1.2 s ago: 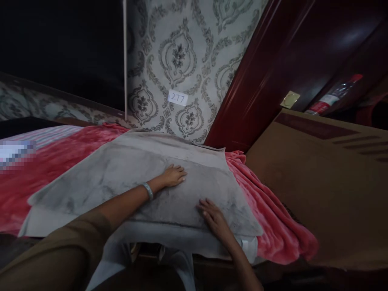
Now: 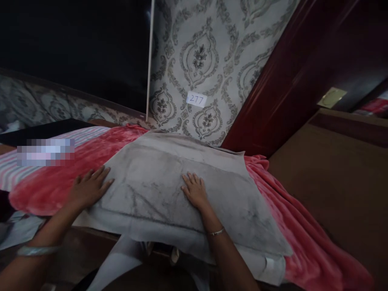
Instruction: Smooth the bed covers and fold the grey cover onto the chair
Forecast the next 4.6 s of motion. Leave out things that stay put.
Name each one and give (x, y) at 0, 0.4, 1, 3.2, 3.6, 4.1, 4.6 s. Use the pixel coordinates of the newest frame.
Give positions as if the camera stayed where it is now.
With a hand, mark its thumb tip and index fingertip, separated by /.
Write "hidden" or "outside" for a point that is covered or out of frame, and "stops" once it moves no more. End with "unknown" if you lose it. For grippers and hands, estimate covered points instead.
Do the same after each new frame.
right hand: (182, 187)/(182, 176) (182, 185)/(183, 175) (182, 186)/(183, 175) (241, 199)/(247, 191) (243, 194)/(248, 187) (238, 177)/(242, 173) (244, 187)/(250, 183)

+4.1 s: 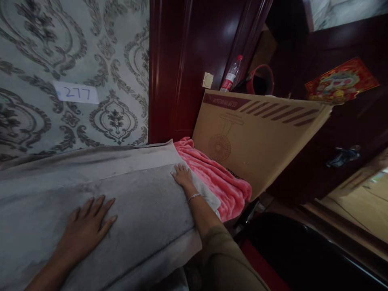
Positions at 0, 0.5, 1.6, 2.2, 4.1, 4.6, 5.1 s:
small grey plush cover: (88, 228) (88, 228) (88, 228) (88, 228) (88, 228) (88, 228) (82, 247)
left hand: (113, 218)/(111, 201) (112, 217)/(111, 200) (113, 219)/(113, 201) (114, 220)/(114, 203) outside unknown
right hand: (172, 173)/(175, 166) (179, 179)/(184, 172) (147, 188)/(152, 178) (199, 216)/(206, 204) (181, 221)/(186, 205) (182, 220)/(186, 205) (178, 216)/(180, 203)

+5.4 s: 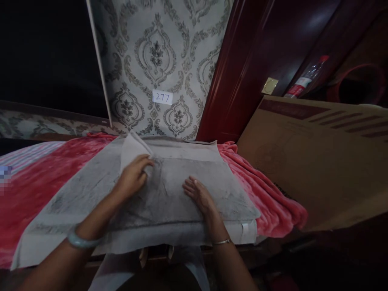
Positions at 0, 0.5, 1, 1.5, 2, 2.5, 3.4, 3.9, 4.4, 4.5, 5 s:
small grey plush cover: (170, 190) (182, 188) (181, 186) (183, 186) (182, 187) (183, 186) (189, 187) (189, 187) (190, 187) (192, 187) (190, 191)
left hand: (143, 175)/(155, 165) (169, 214)/(174, 201) (167, 209)/(171, 209) (167, 211)/(172, 210) (165, 211)/(173, 207) (170, 206)/(177, 201) (188, 206)/(196, 204) (189, 206)/(200, 205) (189, 193)/(194, 192) (184, 190)/(187, 181) (182, 200)/(187, 184)
right hand: (195, 179)/(188, 177) (188, 178)/(185, 176) (170, 164)/(171, 159) (178, 168)/(177, 162) (173, 167)/(175, 164) (176, 167)/(176, 161) (192, 167)/(188, 157) (195, 169)/(191, 158) (193, 163)/(191, 157) stops

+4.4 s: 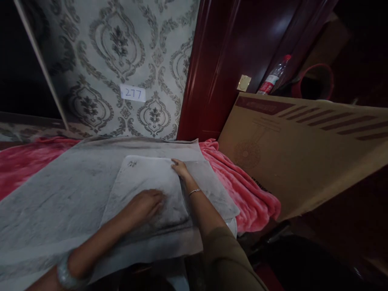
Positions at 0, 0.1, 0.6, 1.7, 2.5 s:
small grey plush cover: (168, 192) (171, 192) (169, 197) (162, 200) (162, 200)
left hand: (162, 203)/(168, 200) (157, 199)/(162, 188) (157, 210)/(162, 191) (146, 173)/(144, 164) (147, 175)/(144, 165)
right hand: (171, 166)/(170, 159) (170, 163)/(170, 159) (173, 165)/(171, 160) (161, 176)/(166, 168) (161, 168)/(167, 162)

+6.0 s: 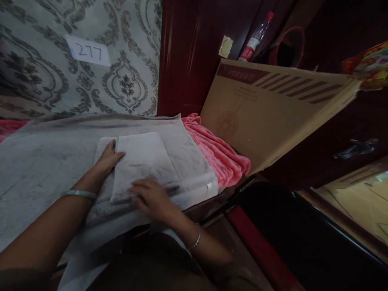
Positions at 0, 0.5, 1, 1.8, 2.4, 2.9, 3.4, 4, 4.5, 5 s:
left hand: (126, 151)/(114, 140) (123, 155)/(116, 141) (122, 155)/(115, 142) (143, 155)/(137, 147) (142, 161)/(132, 151) (134, 201)/(129, 177) (118, 186)/(122, 177) (131, 149)/(128, 142) (132, 149)/(126, 141) (96, 185)/(117, 176)
right hand: (132, 198)/(126, 189) (145, 186)/(145, 176) (120, 202)/(117, 184) (143, 143)/(146, 136) (142, 147)/(148, 141) (149, 189)/(154, 171) (128, 185)/(129, 168) (116, 199)/(110, 183) (116, 200)/(112, 184) (132, 187)/(126, 181)

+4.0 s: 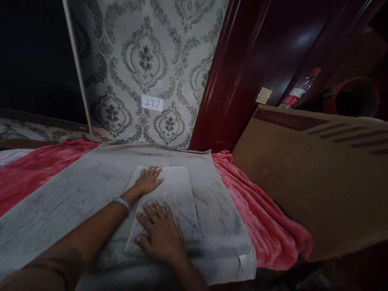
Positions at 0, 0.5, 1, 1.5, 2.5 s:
left hand: (162, 179)/(161, 170) (163, 179)/(160, 169) (124, 212)/(144, 206) unknown
right hand: (136, 238)/(136, 214) (136, 239)/(137, 216) (154, 228)/(150, 217) (206, 237)/(196, 210) (200, 242)/(193, 211)

